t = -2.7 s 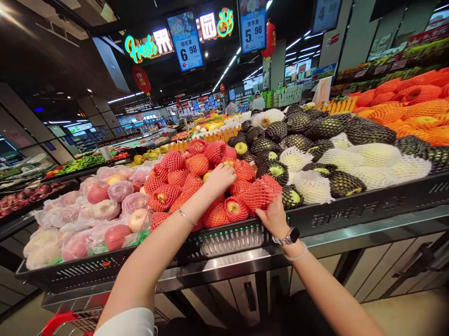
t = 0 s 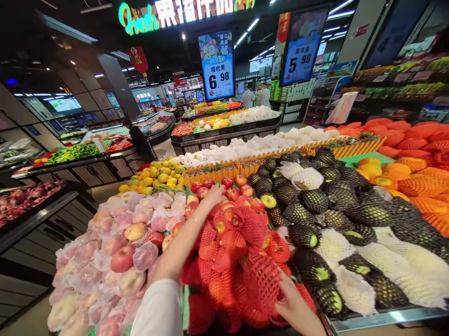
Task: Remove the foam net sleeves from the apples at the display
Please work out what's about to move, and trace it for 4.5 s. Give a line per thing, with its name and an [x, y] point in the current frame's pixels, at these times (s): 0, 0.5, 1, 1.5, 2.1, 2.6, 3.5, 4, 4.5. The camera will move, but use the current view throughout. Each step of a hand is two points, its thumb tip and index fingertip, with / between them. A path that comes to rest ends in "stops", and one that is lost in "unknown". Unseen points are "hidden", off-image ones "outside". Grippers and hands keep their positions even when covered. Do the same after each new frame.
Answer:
red foam net sleeve: [263, 283] [281, 257] [210, 265] [203, 275] [208, 279] [212, 277] [217, 289] [211, 308] [187, 299]
yellow-red apple: hidden [211, 181] [200, 258] [202, 273] [207, 276] [210, 271] [217, 285] [211, 303] [185, 298]
left hand: [228, 197]/[226, 193] [215, 178]/[211, 176] [200, 260]/[201, 249] [187, 265]/[201, 255] [192, 268]/[209, 259] [173, 278]/[188, 255] [230, 299]/[213, 270] [226, 316]/[206, 286] [198, 298]/[181, 285]
right hand: [267, 296]/[256, 273] [285, 268]/[274, 257] [225, 276]/[216, 283] [222, 274]/[209, 264] [203, 298]/[216, 252] [208, 289]/[216, 255] [229, 272]/[217, 257] [220, 286]/[205, 286] [202, 289]/[195, 280]

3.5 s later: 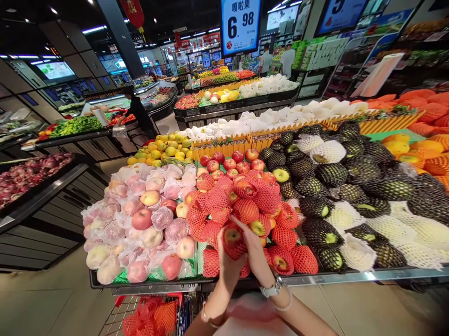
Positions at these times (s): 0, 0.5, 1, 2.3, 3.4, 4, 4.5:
red foam net sleeve: [234, 242] [228, 256] [203, 251] [194, 253] stops
yellow-red apple: [234, 239] [228, 253] [202, 249] [193, 252] stops
red foam net sleeve: hidden hidden hidden outside [238, 233] [279, 235] [264, 233]
left hand: [245, 250]/[226, 229] [239, 263]/[221, 241] [210, 251]/[195, 241] [149, 335]/[146, 335] [223, 244]/[239, 236] [223, 177]/[223, 173] [223, 176]/[222, 170]
right hand: [246, 229]/[232, 218] [236, 240]/[221, 241] [218, 243]/[211, 236] [204, 269]/[194, 263] [238, 227]/[238, 241] [275, 238]/[282, 229] unknown

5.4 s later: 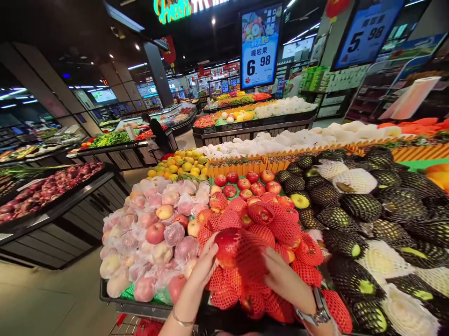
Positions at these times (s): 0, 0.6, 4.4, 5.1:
red foam net sleeve: [251, 259] [228, 264] [306, 284] [306, 284]
red apple: [228, 247] [227, 265] [304, 283] [304, 283]
red foam net sleeve: hidden hidden [209, 281] [298, 254]
left hand: [218, 243]/[222, 232] [215, 260]/[221, 249] [198, 305]/[208, 295] [236, 189]/[240, 188]
right hand: [263, 270]/[251, 270] [240, 278]/[227, 269] [226, 280]/[216, 291] [302, 264]/[304, 256]

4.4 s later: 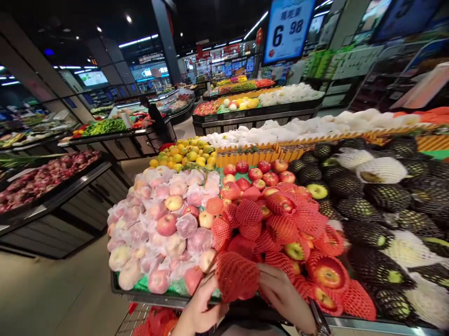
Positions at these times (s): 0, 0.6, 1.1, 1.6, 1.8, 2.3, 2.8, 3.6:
red foam net sleeve: [237, 276] [324, 245] [325, 242] [325, 239] [303, 231] [291, 261] [270, 257] [266, 249]
dark red apple: [243, 185] [243, 185] [243, 182] [237, 167] [237, 191] [248, 220] [261, 253] [262, 248]
left hand: [227, 302]/[236, 291] [251, 179]/[255, 178] [262, 172]/[259, 172] [242, 159]/[240, 163] [232, 184]/[247, 186] unknown
right hand: [259, 276]/[247, 287] [329, 256]/[331, 247] unknown

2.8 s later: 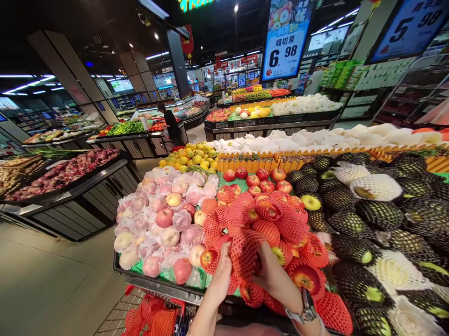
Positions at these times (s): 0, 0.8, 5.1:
red foam net sleeve: [246, 253] [239, 244] [240, 178]
dark red apple: [243, 252] [241, 245] [240, 177]
right hand: [251, 268]/[245, 247] [256, 255]/[253, 243] unknown

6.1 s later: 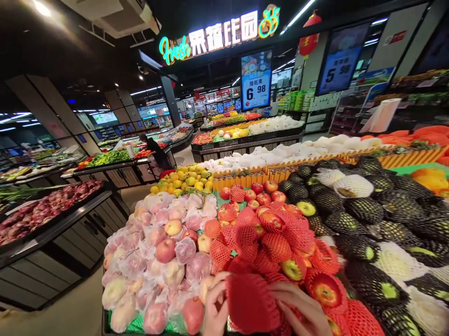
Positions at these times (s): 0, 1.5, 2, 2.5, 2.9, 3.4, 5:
red foam net sleeve: [251, 302] [268, 291] [263, 282] [259, 274] [256, 268] [274, 282] [270, 276]
red apple with yellow-green patch: [264, 199] [264, 199] [263, 198] [267, 184] [284, 228] [282, 269] [278, 276]
left hand: [231, 299]/[236, 288] [268, 297]/[267, 294] unknown

